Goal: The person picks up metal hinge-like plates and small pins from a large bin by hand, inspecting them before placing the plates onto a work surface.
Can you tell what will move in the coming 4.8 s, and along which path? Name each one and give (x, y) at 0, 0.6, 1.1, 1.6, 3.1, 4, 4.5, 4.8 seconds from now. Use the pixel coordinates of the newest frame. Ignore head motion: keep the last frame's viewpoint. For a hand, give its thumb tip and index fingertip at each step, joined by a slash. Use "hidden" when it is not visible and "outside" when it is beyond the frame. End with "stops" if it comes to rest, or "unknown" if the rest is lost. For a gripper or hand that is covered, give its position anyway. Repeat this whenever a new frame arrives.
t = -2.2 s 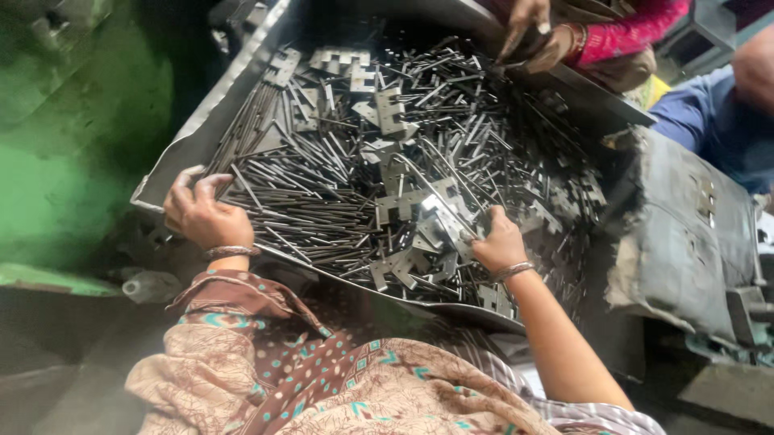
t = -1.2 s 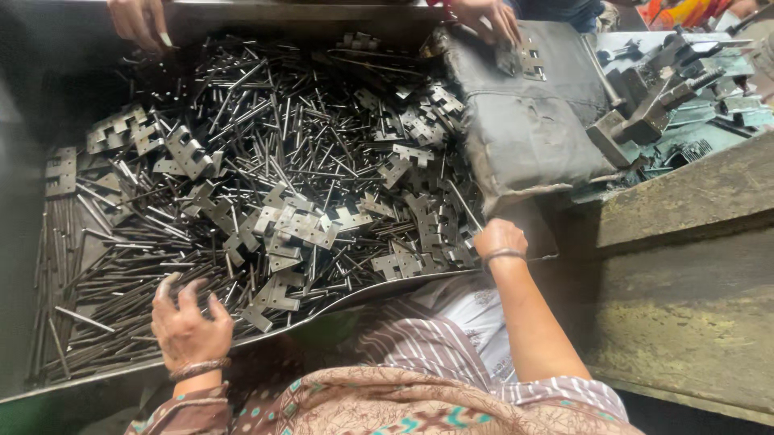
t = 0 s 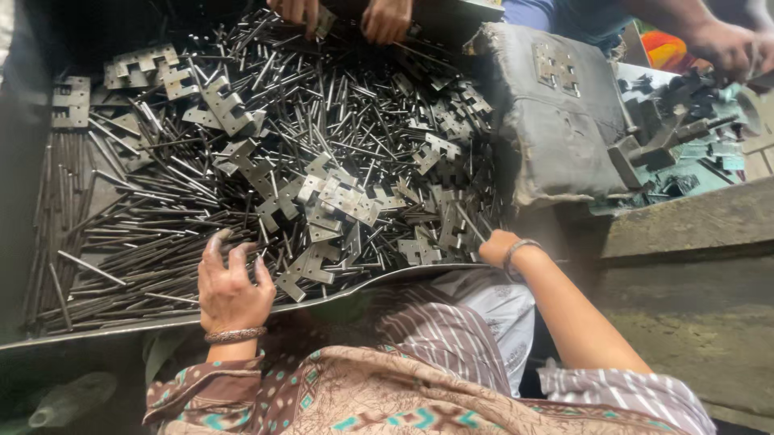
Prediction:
bent metal tongs: (473, 224) (474, 221) (262, 185) (164, 290) stops
notched metal hinge plate: hidden hidden hidden hidden (304, 212) (272, 263) (361, 232) (539, 95)
notched metal hinge plate: hidden hidden hidden hidden hidden (409, 184) (380, 239) (540, 93)
left hand: (259, 261)/(251, 247) (255, 260)/(248, 250) (266, 269)/(269, 256) (351, 236)/(341, 208) (299, 252)/(300, 232) (241, 225)/(261, 214) (342, 218)/(361, 219) (311, 203)/(282, 195)
right hand: (490, 255)/(496, 253) (525, 263)/(516, 236) (302, 234)/(315, 188) (422, 225)/(417, 203) (393, 217)/(378, 205) (416, 196)/(411, 181) (386, 251)/(367, 212) (533, 123)/(537, 95)

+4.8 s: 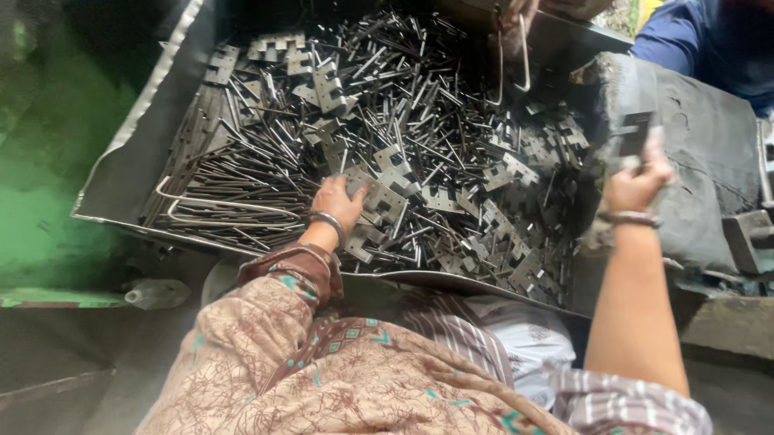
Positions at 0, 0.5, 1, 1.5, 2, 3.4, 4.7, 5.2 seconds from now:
notched metal hinge plate: (635, 135) (640, 181) (640, 181) (640, 181) (640, 181) hidden hidden hidden
notched metal hinge plate: (637, 133) (651, 184) (651, 184) (651, 184) (651, 184) hidden hidden hidden
notched metal hinge plate: hidden hidden hidden (328, 215) (294, 194) (505, 197) (651, 196) (651, 196)
notched metal hinge plate: hidden hidden hidden (479, 190) (476, 219) (509, 202) (655, 198) (655, 198)
notched metal hinge plate: hidden hidden hidden hidden hidden hidden (332, 163) (362, 190)
notched metal hinge plate: hidden hidden hidden hidden hidden hidden (470, 240) (514, 223)
left hand: (366, 186)/(344, 173) (358, 171)/(360, 164) (368, 208)/(360, 193) (342, 221)/(318, 220) (294, 199)/(289, 194) (395, 210)/(385, 184) (344, 160)/(343, 156) (361, 198)/(362, 185)
right hand: (620, 164)/(633, 135) (477, 199)/(464, 173) (461, 213)/(443, 190) (475, 194)/(470, 179) (476, 228)/(468, 209) (520, 211)/(525, 188) (475, 245)/(458, 222) (515, 215)/(511, 205)

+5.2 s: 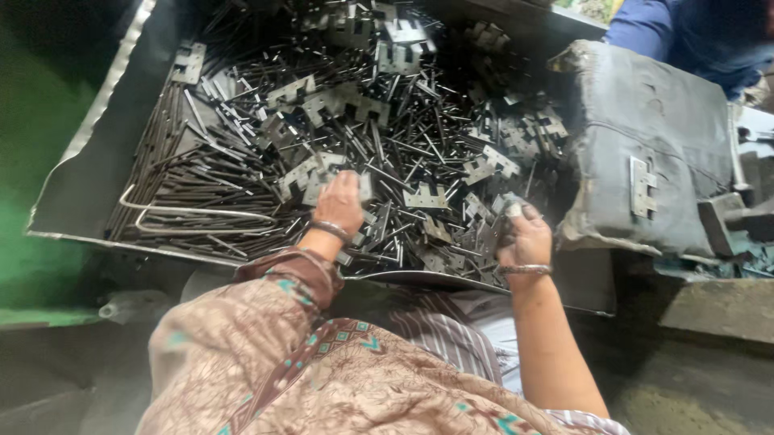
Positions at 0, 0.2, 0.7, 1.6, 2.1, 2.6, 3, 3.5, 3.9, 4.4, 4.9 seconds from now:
notched metal hinge plate: (353, 186) (309, 178) (380, 231) (674, 195) (674, 195) (674, 195) (674, 195) (674, 195) (674, 195) hidden hidden
notched metal hinge plate: (508, 217) (478, 223) (386, 233) (679, 198) (679, 198) (679, 198) (679, 198) (679, 198) (679, 198) hidden hidden
notched metal hinge plate: hidden hidden hidden hidden (366, 192) (377, 194) (392, 238) (489, 219) (542, 211) (611, 188) (652, 177)
notched metal hinge plate: hidden hidden hidden hidden (479, 211) (511, 210) (418, 224) (492, 223) (544, 215) (611, 192) (655, 181)
notched metal hinge plate: hidden hidden hidden hidden hidden hidden hidden (371, 226) (364, 222) (372, 229) (305, 158)
left hand: (352, 195)/(353, 181) (332, 168)/(331, 160) (364, 203)/(395, 213) (406, 214)/(410, 207) (377, 195)/(370, 186) (378, 200)/(377, 195) (370, 203)/(396, 206) (367, 241)/(347, 215) (351, 240)/(338, 224) (354, 237)/(348, 217) (313, 178)/(310, 162)
right hand: (509, 211)/(505, 200) (482, 219)/(476, 204) (403, 259)/(393, 219) (533, 193)/(537, 177) (476, 224)/(487, 195) (513, 194)/(514, 182) (423, 240)/(429, 192) (508, 244)/(507, 215) (557, 239)/(569, 212) (635, 208)/(656, 178) (631, 191)/(646, 159)

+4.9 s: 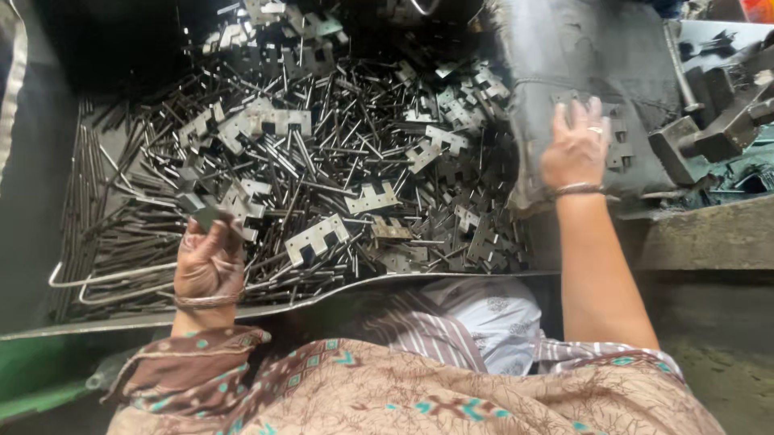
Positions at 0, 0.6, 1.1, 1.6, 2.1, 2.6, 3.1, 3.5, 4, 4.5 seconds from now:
notched metal hinge plate: (201, 203) (255, 249) (247, 248) (227, 236) (217, 261) (264, 260) (309, 240) (339, 212) (588, 101) (589, 126)
notched metal hinge plate: hidden hidden (433, 217) (384, 176) (354, 183) (327, 197) (315, 237) (343, 213) (591, 103) (597, 127)
notched metal hinge plate: hidden hidden hidden hidden hidden hidden hidden hidden (307, 227) (274, 222)
left hand: (217, 220)/(209, 204) (260, 263)/(266, 251) (242, 266)/(245, 252) (253, 238)/(246, 233) (221, 237)/(221, 229) (264, 241)/(278, 219) (288, 237)/(315, 226) (346, 237)/(341, 201) (320, 248)/(294, 213) (286, 223)/(274, 212)
right hand: (556, 140)/(561, 104) (440, 232)/(436, 197) (441, 226)/(437, 211) (397, 191)/(394, 178) (365, 198)/(370, 167) (344, 212)/(335, 195) (346, 275)/(331, 231) (369, 250)/(359, 205) (594, 139)/(608, 95) (380, 204)/(374, 163)

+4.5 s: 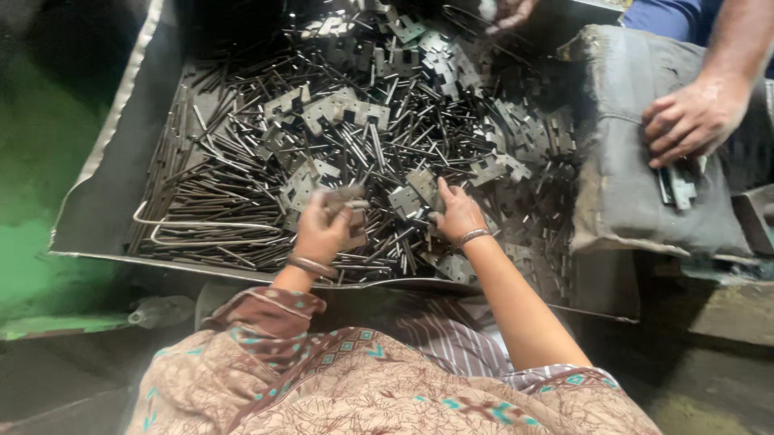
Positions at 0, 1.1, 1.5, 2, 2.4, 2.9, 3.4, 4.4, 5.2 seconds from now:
notched metal hinge plate: (346, 208) (303, 206) (369, 240) (708, 148) (664, 176) stops
notched metal hinge plate: (426, 188) (458, 211) (378, 245) (711, 151) (668, 179) stops
notched metal hinge plate: hidden hidden hidden (318, 177) (342, 181) (303, 188) (361, 209) (345, 241) (393, 226)
notched metal hinge plate: hidden hidden hidden hidden hidden (414, 195) (416, 196) (432, 205) (400, 224)
left hand: (352, 212)/(343, 200) (306, 183)/(312, 172) (367, 215)/(388, 215) (323, 195)/(302, 183) (349, 203)/(340, 193) (332, 208)/(335, 175) (367, 217)/(365, 208) (361, 226)/(364, 218) (390, 225)/(397, 213)
right hand: (436, 214)/(441, 174) (470, 208)/(468, 188) (400, 265)/(385, 228) (688, 178)/(724, 142) (515, 191)/(510, 168) (440, 211)/(417, 194) (430, 207)/(426, 189) (444, 219)/(453, 210) (417, 243)/(407, 212)

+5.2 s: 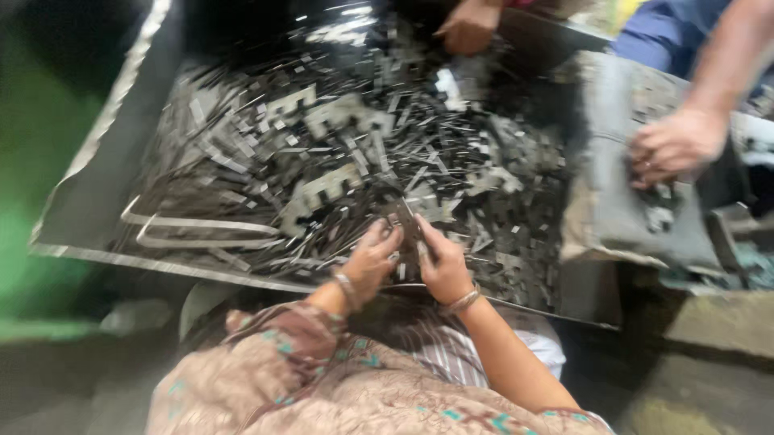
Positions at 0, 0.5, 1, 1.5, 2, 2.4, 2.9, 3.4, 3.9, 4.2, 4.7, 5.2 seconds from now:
notched metal hinge plate: (402, 232) (665, 189) (654, 204) stops
notched metal hinge plate: (410, 230) (669, 192) (659, 207) stops
notched metal hinge plate: (333, 184) (344, 194) (372, 195) (386, 212) (395, 218) (361, 228) (454, 217) (713, 192) (677, 207) stops
notched metal hinge plate: hidden hidden hidden (421, 210) (484, 199) (445, 216) (459, 220) (715, 195) (681, 209) stops
notched metal hinge plate: (296, 211) (296, 211) (296, 211) (296, 211) (296, 211) (296, 211) (319, 207) (339, 203) (354, 180) (301, 185) (324, 211) (386, 215)
notched metal hinge plate: hidden hidden hidden hidden (421, 211) (421, 211) (421, 211) (421, 211) (413, 215) (422, 210) (469, 189) (408, 221)
left hand: (396, 231)/(402, 220) (331, 210)/(305, 193) (350, 191)/(356, 187) (390, 220)/(376, 208) (390, 226)/(386, 215) (368, 200)/(382, 195) (352, 209)/(332, 189) (337, 215)/(317, 203) (356, 201)/(353, 185) (325, 192)/(322, 175) (328, 185)/(333, 188) (392, 215)/(402, 214)
right hand: (422, 250)/(413, 219) (640, 214)/(663, 186) (480, 222)/(459, 193) (445, 214)/(432, 187) (488, 210)/(487, 196) (448, 234)/(455, 195) (475, 237)/(470, 212) (693, 225)/(707, 203) (443, 218)/(411, 197) (433, 213)/(423, 203) (469, 197)/(476, 175) (416, 245)/(410, 210)

